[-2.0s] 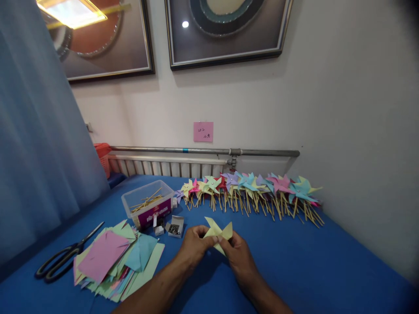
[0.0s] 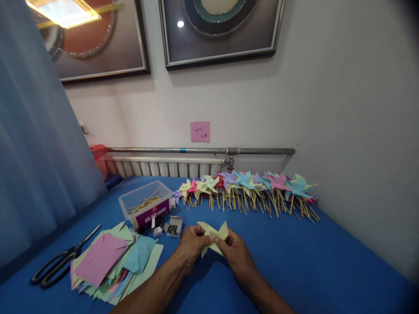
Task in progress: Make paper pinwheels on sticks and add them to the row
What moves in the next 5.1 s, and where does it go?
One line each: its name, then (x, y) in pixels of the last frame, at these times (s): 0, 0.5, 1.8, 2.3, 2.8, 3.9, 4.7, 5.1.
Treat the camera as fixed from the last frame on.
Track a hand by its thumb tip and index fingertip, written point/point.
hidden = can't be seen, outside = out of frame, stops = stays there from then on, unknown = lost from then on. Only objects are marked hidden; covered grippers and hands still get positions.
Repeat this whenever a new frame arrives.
pale yellow paper pinwheel: (213, 238) (213, 239) (216, 237) (216, 237) (216, 237) (221, 232) stops
left hand: (218, 238)/(208, 237) (215, 237)/(209, 238) (201, 222)/(200, 228) unknown
right hand: (212, 234)/(209, 232) (212, 234)/(210, 233) (215, 233)/(215, 231) (214, 234)/(214, 232) (215, 234)/(214, 231) (218, 230)/(221, 227) stops

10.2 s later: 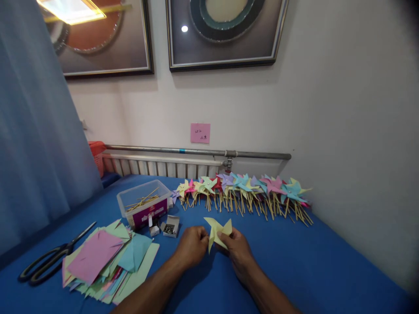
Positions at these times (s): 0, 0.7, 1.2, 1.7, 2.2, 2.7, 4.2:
pale yellow paper pinwheel: (219, 233) (220, 221) (218, 210) (220, 211) (220, 209) (220, 210) (227, 210)
thin wooden stick: hidden (208, 234) (211, 232) (214, 233) (214, 233) (215, 228) (221, 231)
left hand: (205, 237)/(208, 244) (206, 237)/(206, 241) (213, 233)/(210, 237) (219, 235)/(212, 240) (217, 237)/(212, 240) (219, 237)/(214, 238) (221, 241)/(219, 246)
right hand: (216, 230)/(217, 227) (228, 218)/(229, 222) (222, 224)/(220, 231) (215, 230)/(214, 235) (216, 230)/(214, 235) (215, 230)/(213, 233) (220, 225)/(221, 235)

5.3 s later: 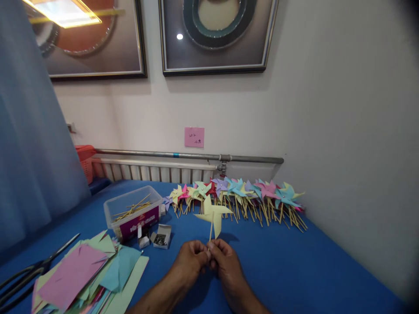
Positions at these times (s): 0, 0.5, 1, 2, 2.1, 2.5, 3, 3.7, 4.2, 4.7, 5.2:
pale yellow paper pinwheel: (213, 214) (213, 213) (214, 213) (215, 213) (214, 212) (214, 214) (214, 212) (215, 214) (218, 216) (217, 218) (209, 206)
thin wooden stick: (211, 234) (211, 233) (211, 233) (211, 233) (211, 232) (211, 233) (211, 233) (211, 234) (212, 236) (209, 238) (202, 227)

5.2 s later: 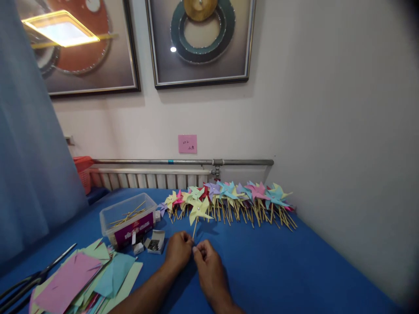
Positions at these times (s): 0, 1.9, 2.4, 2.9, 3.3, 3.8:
pale yellow paper pinwheel: (199, 209) (207, 195) stops
right hand: (195, 247)/(196, 254) (201, 244)/(202, 254) outside outside outside outside

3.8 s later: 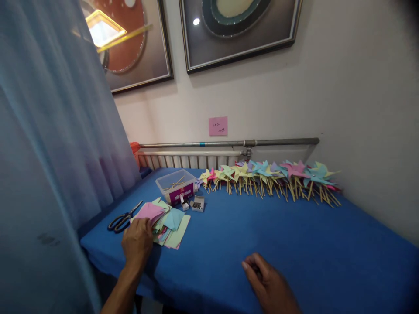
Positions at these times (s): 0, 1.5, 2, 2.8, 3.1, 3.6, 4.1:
pink paper square: (148, 214) (152, 203) (225, 197) (237, 208) (236, 209) (238, 210) (241, 211)
left hand: (148, 221)/(149, 221) (145, 202)/(146, 203) (218, 189)/(213, 193) (231, 201)/(226, 205) (232, 201)/(226, 206) (232, 202)/(228, 205) (232, 209)/(240, 210)
right hand: (242, 261)/(248, 275) (243, 261)/(248, 274) (242, 203)/(229, 206) (242, 200)/(236, 201) (241, 200)/(236, 202) (237, 204)/(235, 205) (241, 202)/(238, 207)

